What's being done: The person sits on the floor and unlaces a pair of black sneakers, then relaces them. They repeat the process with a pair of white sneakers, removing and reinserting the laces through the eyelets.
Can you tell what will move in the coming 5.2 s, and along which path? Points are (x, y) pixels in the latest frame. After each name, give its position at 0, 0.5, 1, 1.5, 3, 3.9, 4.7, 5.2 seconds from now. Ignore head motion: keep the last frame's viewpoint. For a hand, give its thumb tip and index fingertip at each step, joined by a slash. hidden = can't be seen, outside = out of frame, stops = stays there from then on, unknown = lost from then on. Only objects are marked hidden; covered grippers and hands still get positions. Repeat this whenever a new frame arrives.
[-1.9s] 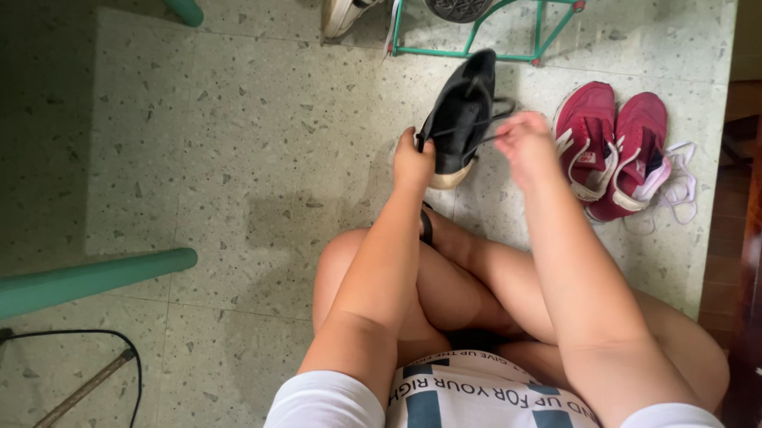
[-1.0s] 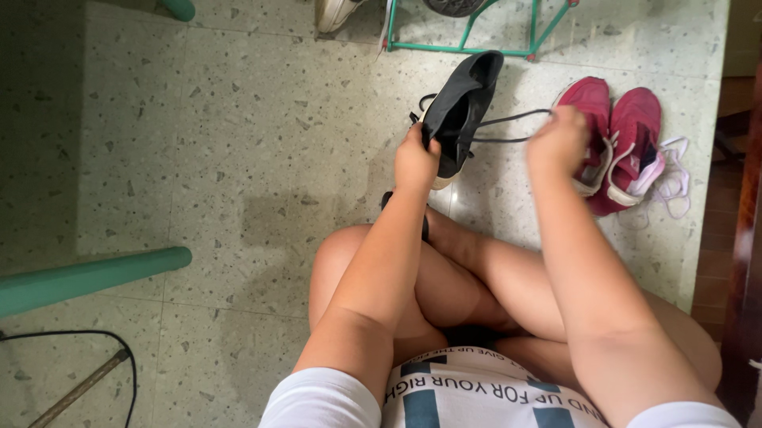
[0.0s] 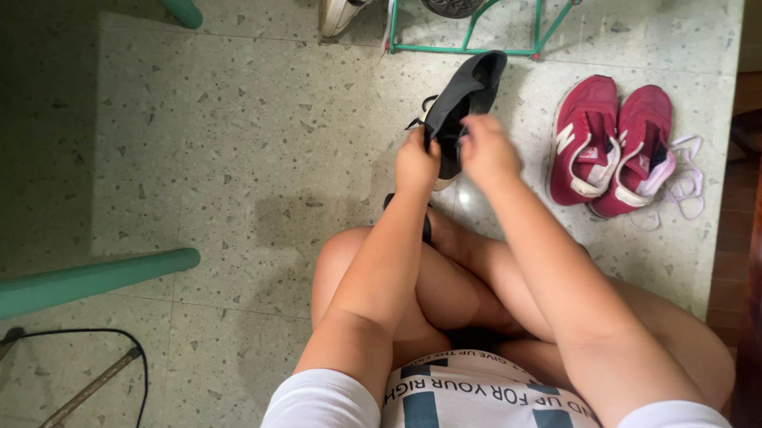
black sneaker: (462, 111) (457, 116) (454, 116) (452, 116) (449, 111) (446, 110) (435, 99) (441, 99)
black shoelace: (457, 137) (510, 141) (504, 124) (501, 123) (495, 130) (475, 128) (473, 139) (511, 132)
left hand: (433, 140)/(423, 127) (426, 137)/(416, 128) (423, 140)/(412, 130) (421, 140)/(412, 132) (421, 144)/(408, 142) (450, 150)/(444, 141) (427, 143)/(420, 130) (435, 149)/(428, 132)
right hand: (469, 141)/(467, 124) (571, 120)/(567, 116) (458, 150)/(476, 155) (462, 157)/(465, 150) (456, 149)/(459, 148) (470, 143)/(472, 142) (490, 141)/(489, 126) (457, 158)/(455, 155)

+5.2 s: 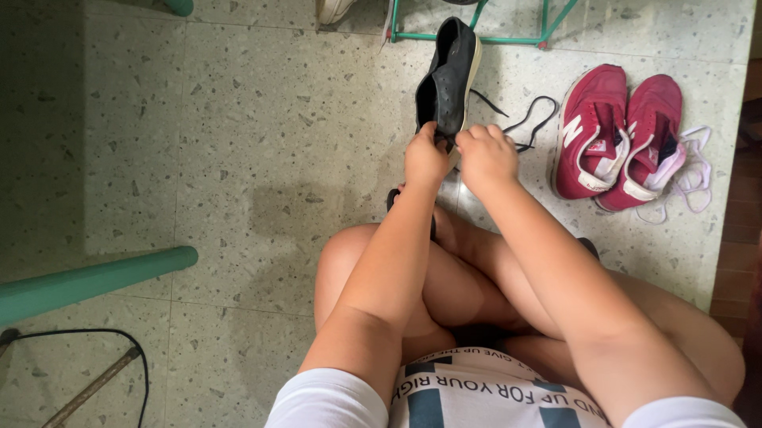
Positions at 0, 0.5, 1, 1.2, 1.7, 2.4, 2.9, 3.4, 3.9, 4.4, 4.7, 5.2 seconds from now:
black sneaker: (448, 88) (444, 92) (447, 87) (448, 87) (447, 90) (453, 103) (453, 98) (436, 97) (429, 96) (433, 100) (440, 120) (500, 156)
black shoelace: (522, 124) (513, 130) (518, 136) (523, 135) (523, 140) (509, 130) (519, 131) (521, 141) (497, 140) (526, 161) outside (682, 186)
left hand: (441, 141)/(434, 124) (434, 138)/(426, 122) (440, 140)/(432, 125) (445, 141)/(434, 125) (433, 132)/(429, 131) (456, 147)/(451, 145) (443, 148)/(441, 139) (411, 130)/(411, 120) (413, 133)/(411, 123) (421, 126)/(412, 120) (421, 131)/(412, 128) (490, 123)/(511, 102)
right hand: (464, 151)/(462, 148) (551, 128)/(554, 116) (450, 137)/(454, 135) (472, 142)/(469, 134) (450, 150)/(449, 141) (483, 152)/(481, 140) (460, 151)/(457, 149) (560, 150)/(562, 145) (478, 164)/(510, 140) (520, 150)/(518, 148) (695, 110)/(691, 107) (618, 132)/(624, 130)

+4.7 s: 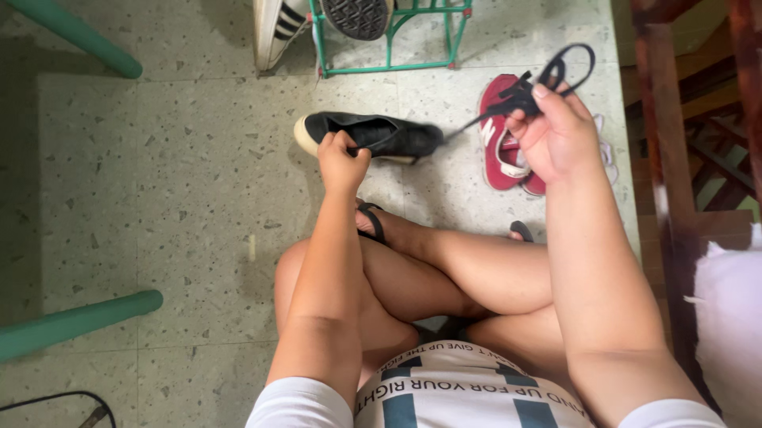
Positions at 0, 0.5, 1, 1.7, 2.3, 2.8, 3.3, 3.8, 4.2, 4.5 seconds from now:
black sneaker: (369, 136) (424, 158) (423, 148) (416, 149) (432, 139) (442, 167) stops
black shoelace: (530, 93) (489, 122) (480, 129) (517, 141) (488, 140) (595, 163) (565, 209) stops
black sneaker: (356, 15) (356, 15) (356, 15) (356, 15) (356, 15) (356, 15) (356, 15) (356, 15) outside outside
left hand: (361, 151)/(353, 149) (417, 136)/(430, 117) (427, 147)/(418, 162) (420, 163)/(399, 151) (428, 168)/(413, 145) (560, 187)/(578, 152) (545, 191)/(551, 156) (446, 127)/(435, 89) (365, 40)/outside outside
right hand: (542, 92)/(539, 90) (499, 119)/(503, 117) (486, 128)/(489, 121) (511, 137)/(510, 135) (481, 140)/(480, 138) (601, 169)/(613, 167) (576, 173)/(582, 165) (475, 112)/(476, 102) (396, 38)/(399, 23) outside

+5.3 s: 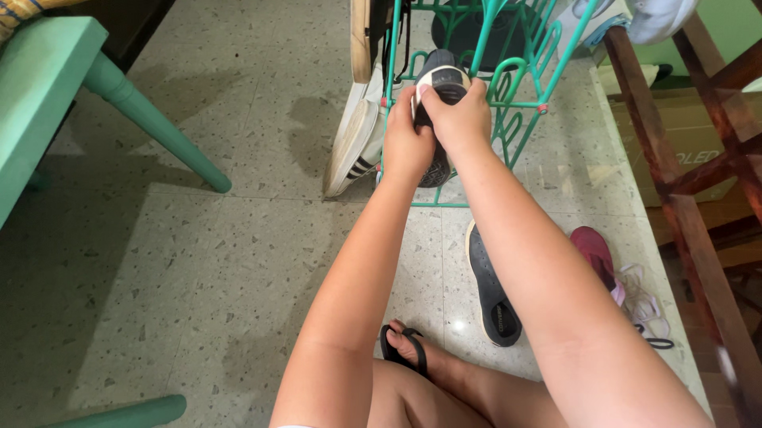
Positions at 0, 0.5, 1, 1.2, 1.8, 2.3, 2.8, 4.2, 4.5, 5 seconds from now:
black sneaker: (441, 117) (452, 92) (460, 189) (458, 245) (437, 271) (430, 268) stops
black shoelace: hidden hidden hidden (436, 204) (425, 241) (427, 248) (434, 255) stops
left hand: (419, 128)/(413, 86) (420, 120)/(423, 83) (417, 147)/(425, 155) (442, 220)/(422, 189) (449, 296)/(430, 255) (437, 292)/(419, 250) (436, 288)/(421, 278) (446, 298)/(423, 263) (445, 295)/(425, 263) (447, 289)/(448, 275)
right hand: (424, 87)/(473, 77) (451, 79)/(491, 67) (460, 226)/(515, 176) (458, 278)/(492, 237) (460, 304)/(468, 278) (454, 311)/(464, 283) (461, 275)/(463, 274) (445, 301)/(459, 275) (458, 299)/(465, 280) (460, 294)/(467, 281)

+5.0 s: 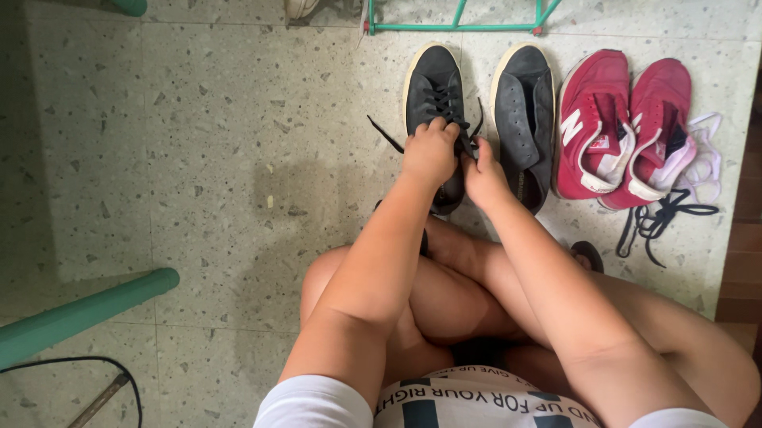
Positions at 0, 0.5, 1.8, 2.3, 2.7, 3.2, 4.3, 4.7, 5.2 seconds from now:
black shoelace: (442, 107) (442, 111) (439, 113) (414, 121) (434, 107) (437, 101) (443, 109) (440, 104) (441, 101)
left hand: (451, 155)/(454, 135) (442, 134)/(435, 130) (451, 153)/(448, 149) (358, 102)/(354, 103) (431, 161)/(420, 106) (421, 146)/(401, 103) (417, 144)/(405, 123) (423, 138)/(418, 113) (416, 121)/(419, 110)
right hand: (466, 156)/(477, 137) (463, 161)/(475, 133) (462, 149)/(468, 147) (471, 145)/(477, 147) (460, 154)/(458, 132) (433, 146)/(425, 137) (503, 105)/(500, 107) (455, 145)/(468, 127) (465, 140)/(471, 135)

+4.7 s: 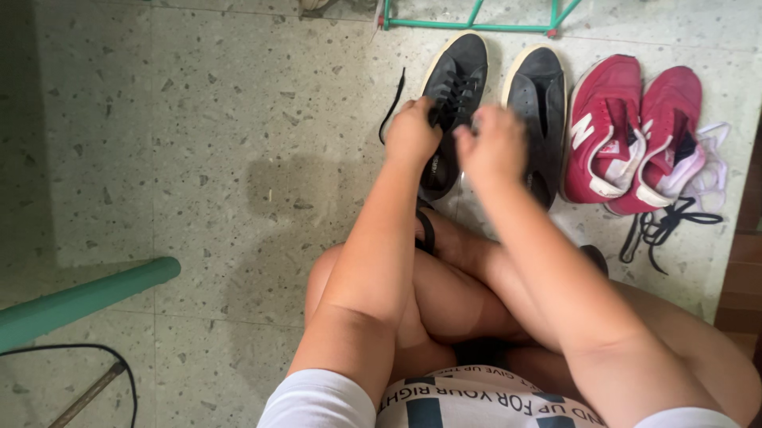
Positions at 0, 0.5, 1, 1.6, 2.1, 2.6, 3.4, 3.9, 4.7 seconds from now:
black shoelace: (454, 97) (454, 95) (458, 94) (455, 93) (446, 97) (418, 107) (448, 95) (448, 100) (441, 105)
left hand: (434, 132)/(430, 106) (428, 115)/(432, 103) (456, 133)/(453, 131) (436, 110)/(447, 98) (446, 127)/(447, 118) (365, 90)/(363, 88) (432, 138)/(413, 100) (430, 142)/(414, 99) (431, 139)/(419, 130)
right hand: (466, 140)/(481, 123) (476, 136)/(482, 130) (465, 136)/(473, 142) (466, 134)/(475, 144) (465, 134)/(473, 146) (472, 134)/(479, 147) (460, 142)/(448, 115) (477, 126)/(477, 126) (446, 129)/(448, 129)

